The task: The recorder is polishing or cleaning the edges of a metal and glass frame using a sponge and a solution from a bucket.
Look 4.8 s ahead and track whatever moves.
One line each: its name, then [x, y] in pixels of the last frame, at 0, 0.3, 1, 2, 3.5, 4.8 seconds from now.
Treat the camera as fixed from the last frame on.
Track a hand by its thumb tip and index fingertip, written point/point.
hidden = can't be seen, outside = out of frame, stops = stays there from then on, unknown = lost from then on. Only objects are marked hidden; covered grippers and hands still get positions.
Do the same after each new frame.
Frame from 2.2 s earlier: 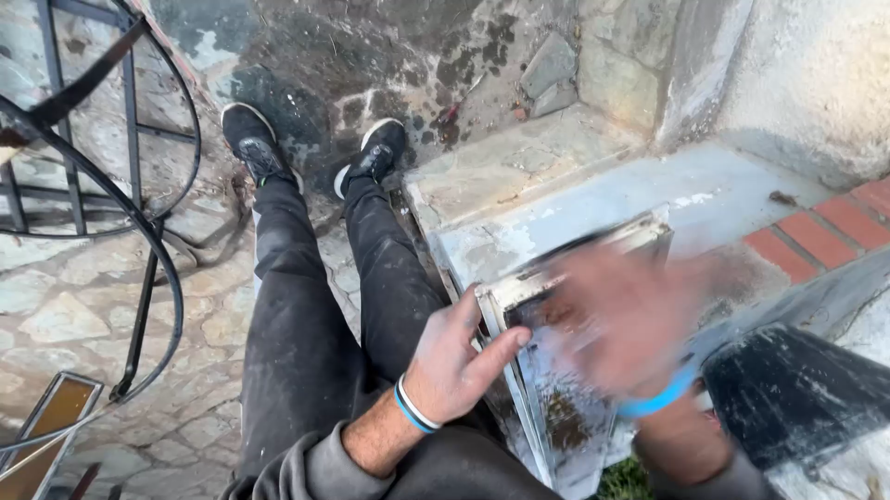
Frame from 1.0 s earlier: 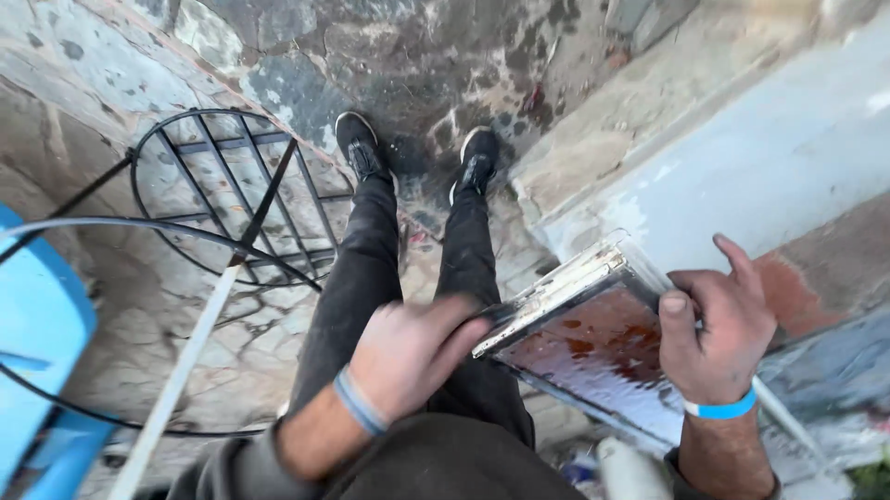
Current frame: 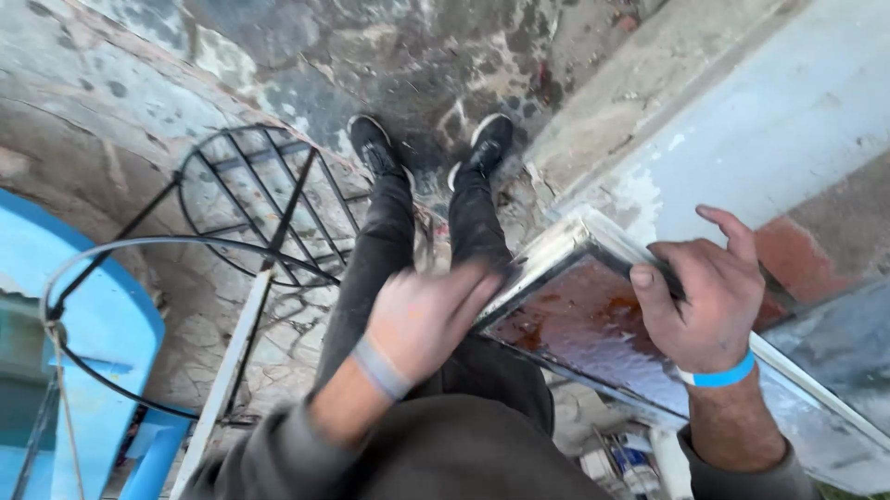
long white metal frame with amber glass: [626, 340] [625, 328] [619, 334] [623, 330] [611, 325] [606, 313]
small black sanding sponge: [501, 272] [511, 258] [488, 282] [547, 236] [603, 185] [469, 285]
left hand: [495, 288]/[483, 286] [508, 274]/[496, 270] [486, 292]/[480, 283] [528, 254]/[507, 255] [567, 206]/[556, 207] [469, 287]/[475, 292]

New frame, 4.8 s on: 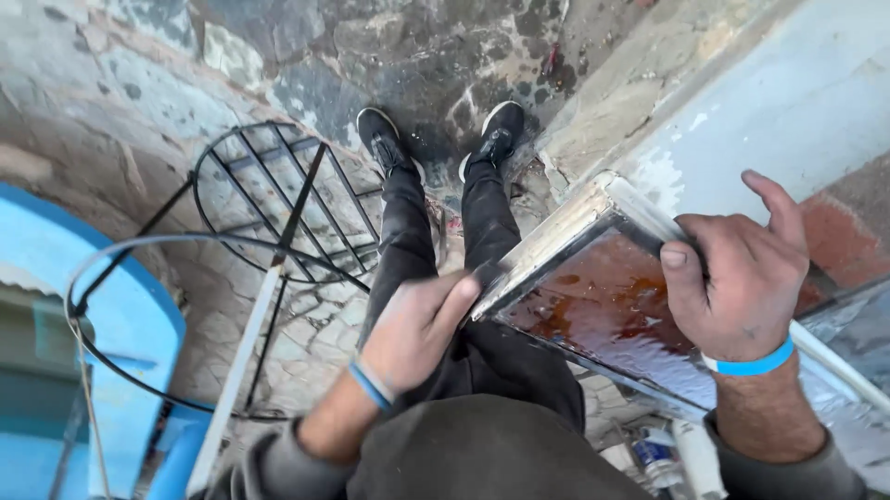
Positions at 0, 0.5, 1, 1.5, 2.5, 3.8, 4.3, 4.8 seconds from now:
long white metal frame with amber glass: [633, 306] [651, 310] [670, 317] [658, 307] [641, 302] [795, 367] stops
small black sanding sponge: [487, 276] [554, 221] [536, 243] [504, 264] [477, 271] hidden hidden hidden
left hand: [487, 278]/[493, 284] [537, 234]/[523, 245] [522, 254]/[510, 251] [499, 275]/[486, 265] [465, 278]/[470, 255] unknown
right hand: [660, 238]/[683, 233] [663, 235]/[683, 229] [661, 240]/[681, 235] [658, 245]/[678, 234] [658, 246]/[678, 232] [623, 445]/[634, 428] unknown

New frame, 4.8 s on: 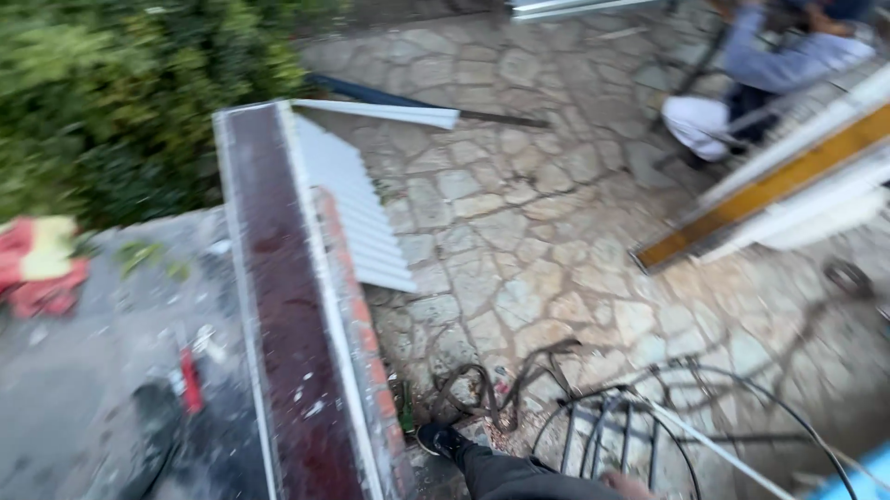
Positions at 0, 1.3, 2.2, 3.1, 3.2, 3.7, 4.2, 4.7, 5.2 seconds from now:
long white metal frame with amber glass: [299, 347] [299, 347] outside outside outside outside outside outside outside
left hand: [170, 417]/[164, 405] outside outside outside outside outside outside outside outside
right hand: [596, 490]/[596, 489] [516, 365]/[517, 377] outside outside outside outside outside outside outside

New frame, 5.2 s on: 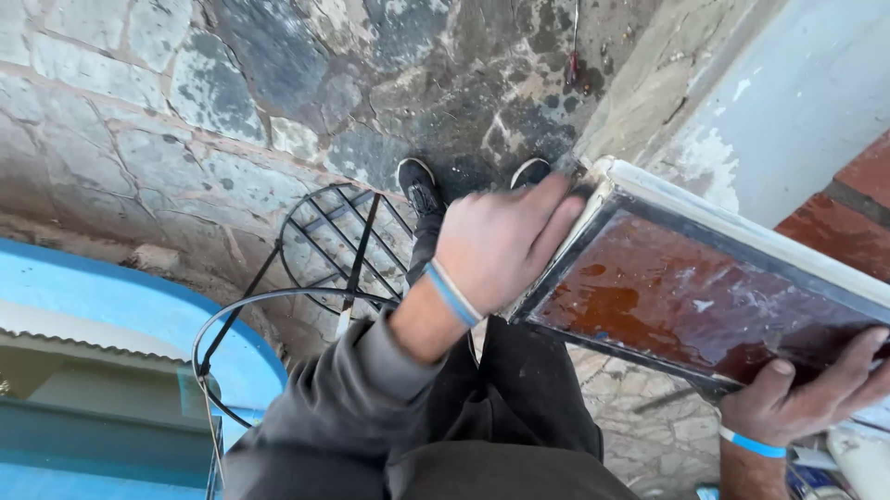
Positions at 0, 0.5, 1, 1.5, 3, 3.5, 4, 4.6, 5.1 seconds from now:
long white metal frame with amber glass: [723, 303] [723, 304] [734, 300] [743, 301] [735, 299] [729, 308] [728, 303] [729, 305] [731, 310]
small black sanding sponge: [577, 185] [504, 281] [507, 277] [575, 178] [516, 123] [571, 157] [584, 145] [593, 135] [585, 138]
left hand: [552, 232]/[542, 221] [517, 279]/[503, 274] [513, 283]/[491, 288] [578, 184]/[570, 174] [520, 118]/[511, 131] [583, 161]/[566, 139] [596, 155]/[575, 131] [605, 142]/[577, 160] [593, 148]/[562, 173]
right hand: [777, 361]/[873, 332] [771, 362]/[866, 329] [771, 364]/[871, 328] [780, 359]/[880, 327] [789, 355]/[889, 320] [788, 356]/[886, 321] [793, 354]/outside [794, 354]/outside [803, 349]/outside

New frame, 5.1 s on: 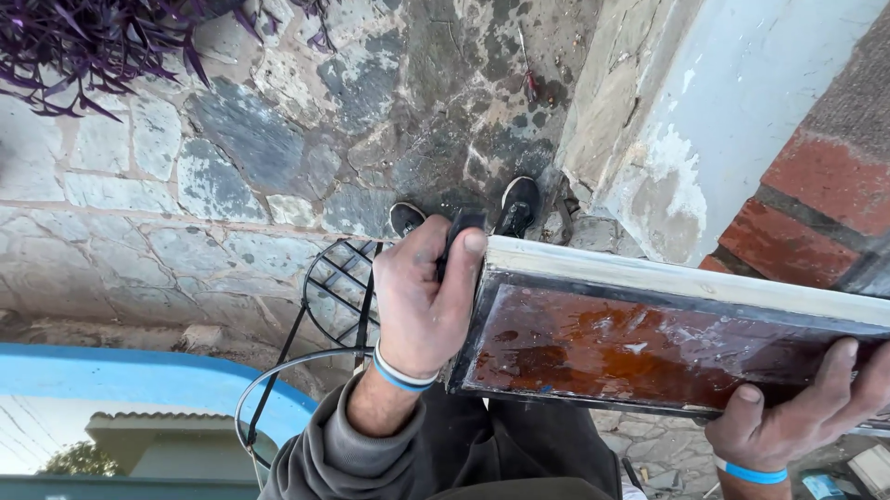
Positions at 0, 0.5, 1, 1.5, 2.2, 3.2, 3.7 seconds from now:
long white metal frame with amber glass: [681, 347] [672, 344] [678, 337] [672, 330] [682, 336] outside outside
small black sanding sponge: [466, 226] [469, 222] [496, 199] [471, 234] [485, 196] hidden hidden
left hand: [474, 235]/[454, 262] [478, 232]/[457, 273] [493, 210]/[475, 245] [487, 228]/[485, 234] [477, 207]/[473, 233] unknown
right hand: [748, 389]/[844, 335] [748, 387]/[851, 340] [747, 386]/[854, 340] [750, 378]/[855, 332] [737, 382]/[805, 374] outside outside

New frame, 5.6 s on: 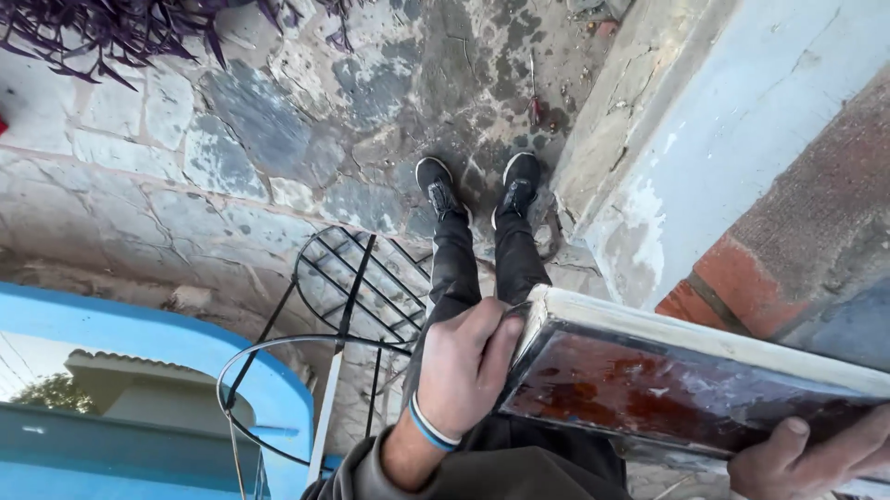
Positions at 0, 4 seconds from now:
long white metal frame with amber glass: [702, 392] [683, 399]
small black sanding sponge: [512, 312] [457, 286]
left hand: [526, 312]/[518, 313] [461, 283]/[461, 272]
right hand: [792, 426]/outside [788, 428]/[876, 407]

